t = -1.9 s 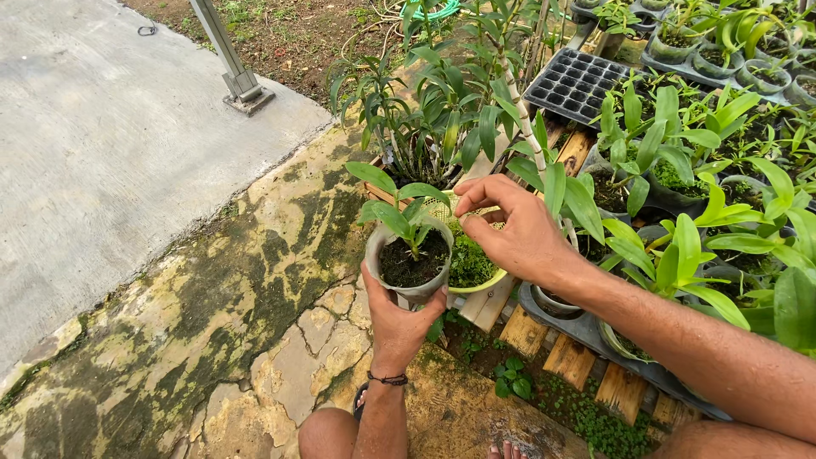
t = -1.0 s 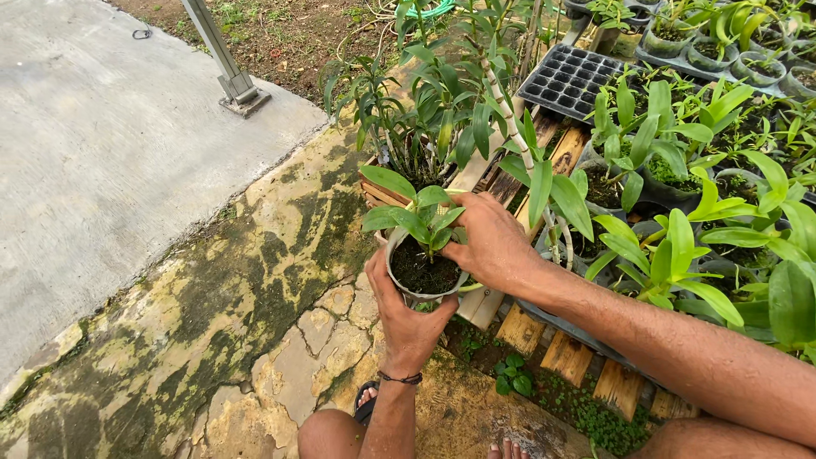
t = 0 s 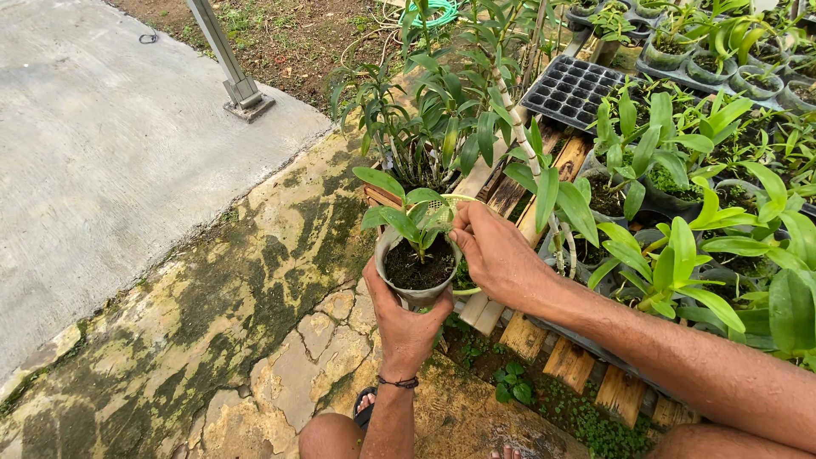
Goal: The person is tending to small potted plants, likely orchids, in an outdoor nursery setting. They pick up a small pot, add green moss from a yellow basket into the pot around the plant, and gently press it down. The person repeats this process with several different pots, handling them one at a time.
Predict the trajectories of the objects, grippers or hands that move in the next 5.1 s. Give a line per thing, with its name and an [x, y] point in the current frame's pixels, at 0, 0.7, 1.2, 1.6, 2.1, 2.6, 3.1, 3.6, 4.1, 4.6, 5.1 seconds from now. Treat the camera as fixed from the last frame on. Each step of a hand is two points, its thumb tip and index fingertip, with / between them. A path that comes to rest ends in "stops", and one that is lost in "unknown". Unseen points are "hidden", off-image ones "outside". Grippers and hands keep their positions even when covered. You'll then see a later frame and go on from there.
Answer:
small translucent pot with short orchid seedling: [418, 263] [408, 265] [414, 266] [417, 265] [394, 261] [398, 259] [414, 262] [410, 258] [405, 258] [509, 255] [793, 145]
left hand: [451, 291]/[385, 241] [441, 283]/[367, 244] [445, 276]/[377, 248] [446, 277]/[382, 249] [428, 276]/[353, 246] [428, 275]/[356, 245] [442, 273]/[377, 246] [437, 276]/[368, 244] [444, 281]/[365, 251] [526, 281]/[438, 231] [790, 200]/[691, 102]
right hand: [458, 234]/[455, 238] [464, 217]/[454, 213] [452, 256]/[444, 256] [444, 250]/[443, 248] [473, 230]/[460, 228] [464, 230]/[449, 220] [446, 251]/[440, 249] [457, 222]/[455, 228] [470, 247]/[451, 212] [529, 289]/[528, 278] [767, 165]/[804, 147]

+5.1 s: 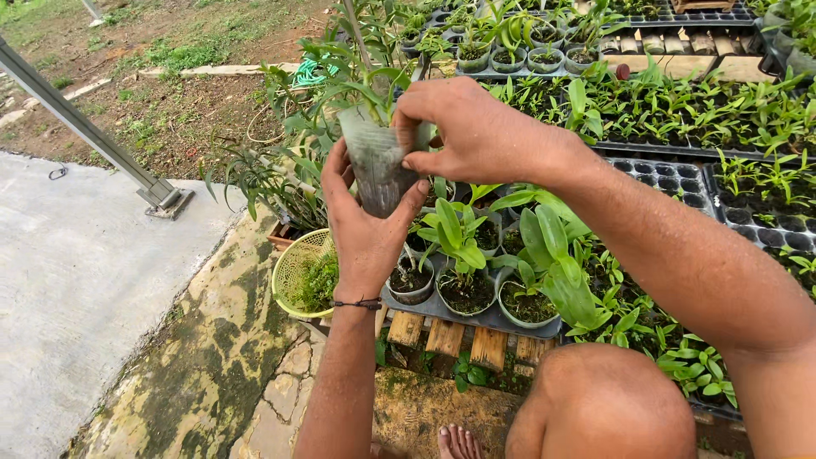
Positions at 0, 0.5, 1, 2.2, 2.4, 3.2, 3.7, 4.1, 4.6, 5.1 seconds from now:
small translucent pot with short orchid seedling: [380, 156] [483, 113] [477, 149] [481, 184] stops
small translucent pot with tall orchid and ferny growth: [516, 167] [516, 167] [516, 167] [516, 167] [516, 167] [516, 167] [515, 159] [511, 158] stops
left hand: [420, 183]/[347, 139] [463, 194]/[458, 183] [476, 214]/[484, 211] [465, 218]/[484, 213] [464, 220]/[481, 213] [464, 213]/[477, 201] [456, 214]/[470, 201] stops
right hand: [409, 163]/[412, 148] [501, 117]/[511, 113] [491, 152]/[496, 149] [486, 206]/[478, 209] [469, 178]/[468, 184] [509, 164]/[501, 167] [509, 164]/[505, 164] [510, 166]/[502, 159] [508, 155]/[510, 154] [505, 158]/[505, 154]

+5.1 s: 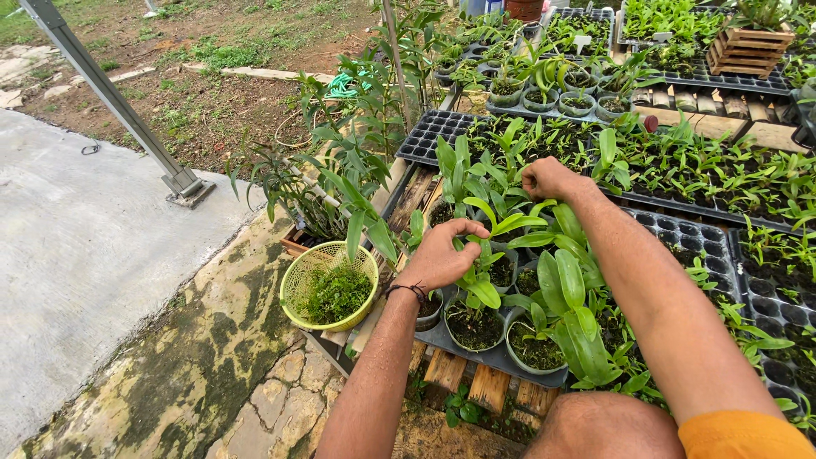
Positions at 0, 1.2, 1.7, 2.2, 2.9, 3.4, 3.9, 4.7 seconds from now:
small translucent pot with tall orchid and ferny growth: [529, 190] [460, 139] [276, 308] [254, 320] [260, 318] [261, 317] [257, 323] [249, 324]
clump of ferny green moss: hidden [447, 100] [280, 283] [260, 310] [276, 320] [273, 320] [265, 325] [256, 330]
left hand: [472, 251]/[490, 240] [490, 181]/[413, 133] [337, 300]/[290, 273] [310, 325]/[259, 298] [310, 326]/[259, 304] [309, 328]/[259, 303] [301, 332]/[259, 310] [293, 336]/[256, 312]
right hand: [527, 196]/[528, 192] [501, 129]/[513, 116] [339, 279]/[336, 261] [303, 308]/[302, 297] [309, 312]/[317, 309] [301, 308]/[311, 309] [293, 280]/[302, 287] [332, 302]/[323, 270]

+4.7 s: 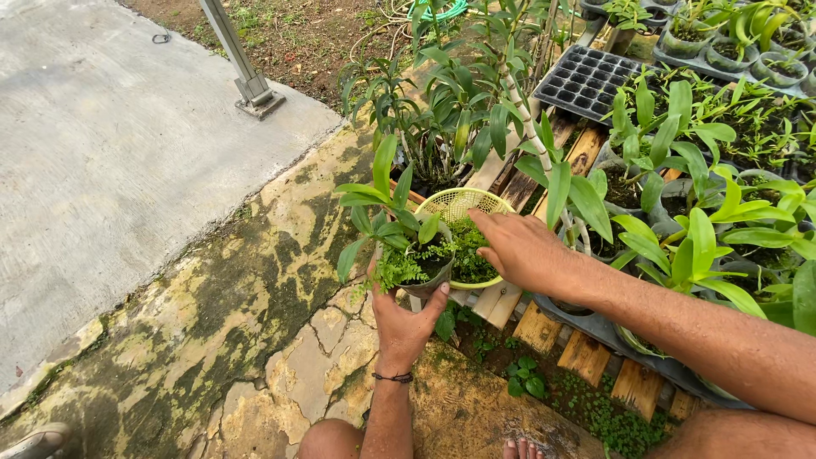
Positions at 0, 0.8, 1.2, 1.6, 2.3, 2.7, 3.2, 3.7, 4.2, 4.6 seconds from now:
clump of ferny green moss: [400, 266] [415, 270] [417, 268] [414, 264] [419, 265] [416, 266] [406, 265] [394, 264] [404, 268] [426, 251]
left hand: [449, 284]/[396, 246] [461, 296]/[393, 250] [462, 286]/[411, 239] [459, 283]/[420, 243] [459, 289]/[396, 242] [459, 289]/[395, 241] [459, 281]/[396, 245] [442, 288]/[388, 257] [452, 280]/[382, 243] [449, 275]/[388, 236]
right hand: [482, 252]/[472, 213] [469, 252]/[466, 247] [461, 249]/[468, 251] [463, 233]/[468, 238] [463, 251]/[466, 247] [456, 249]/[463, 251] [477, 207]/[476, 216] [482, 233]/[474, 199] [464, 247]/[448, 236] [462, 240]/[454, 234]

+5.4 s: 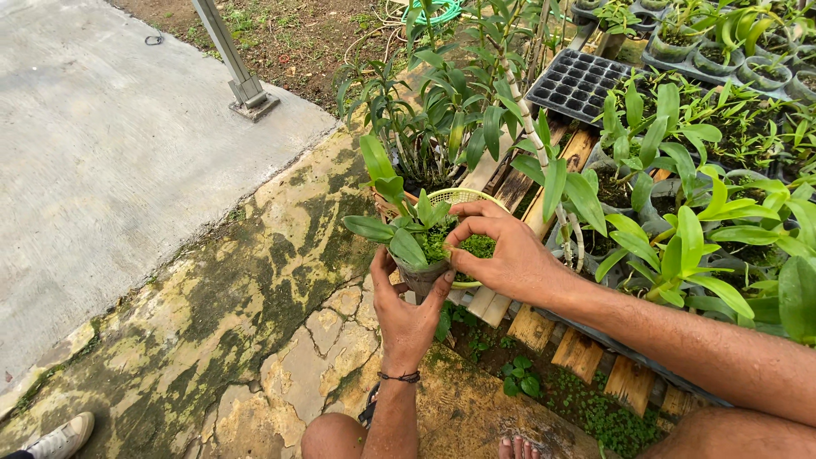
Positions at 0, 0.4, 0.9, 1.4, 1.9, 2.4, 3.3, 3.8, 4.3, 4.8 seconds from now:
small translucent pot with tall orchid and ferny growth: [422, 254] [425, 255] [428, 254] [435, 253] [438, 250] [440, 250] [429, 248] [429, 252] [426, 252] [433, 250]
clump of ferny green moss: [433, 242] [432, 249] [441, 246] [456, 241] [465, 235] [475, 230] [498, 198] [472, 236] hidden hidden
left hand: [450, 272]/[383, 242] [456, 273]/[387, 240] [460, 276]/[391, 242] [462, 270]/[396, 238] [464, 270]/[403, 237] [466, 269]/[409, 236] [446, 271]/[384, 239] [448, 277]/[388, 240] [452, 273]/[394, 240] [455, 274]/[399, 236]
right hand: [454, 250]/[448, 246] [446, 252]/[441, 245] [454, 244]/[451, 248] [464, 238]/[462, 241] [470, 233]/[467, 235] [475, 231]/[472, 246] [504, 203]/[502, 211] [482, 240]/[486, 221] [465, 250]/[464, 241] [469, 235]/[456, 218]

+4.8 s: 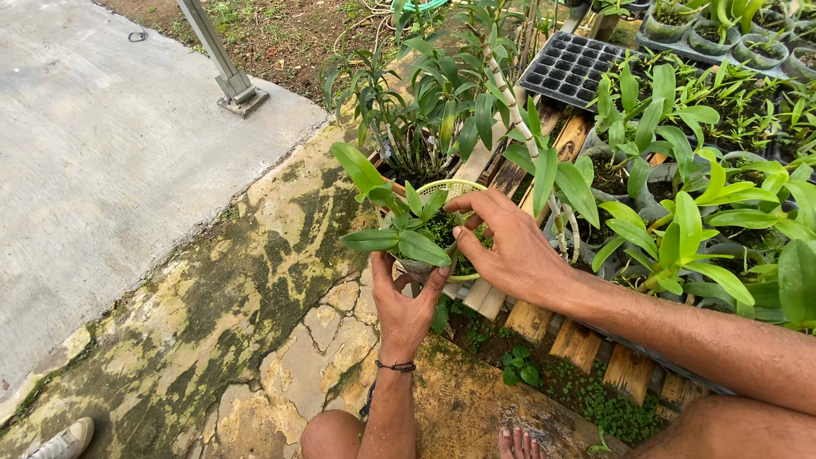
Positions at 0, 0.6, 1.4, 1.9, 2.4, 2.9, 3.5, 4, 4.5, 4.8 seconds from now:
small translucent pot with tall orchid and ferny growth: [426, 244] [430, 245] [433, 251] [437, 254] [423, 245] [418, 244] [421, 250] [420, 254] [412, 251] [406, 250]
left hand: [449, 267]/[391, 230] [444, 269]/[390, 227] [450, 277]/[409, 233] [453, 276]/[411, 231] [436, 270]/[395, 232] [445, 268]/[391, 230] [457, 265]/[398, 230] [449, 266]/[386, 230] [442, 263]/[373, 231] [437, 266]/[373, 237]
right hand: [461, 227]/[448, 210] [464, 210]/[463, 216] [444, 244]/[446, 234] [453, 217]/[452, 224] [475, 189]/[475, 193] [473, 224]/[452, 212] [442, 249]/[450, 240] [442, 253]/[447, 247] [456, 214]/[455, 224] [463, 197]/[469, 221]

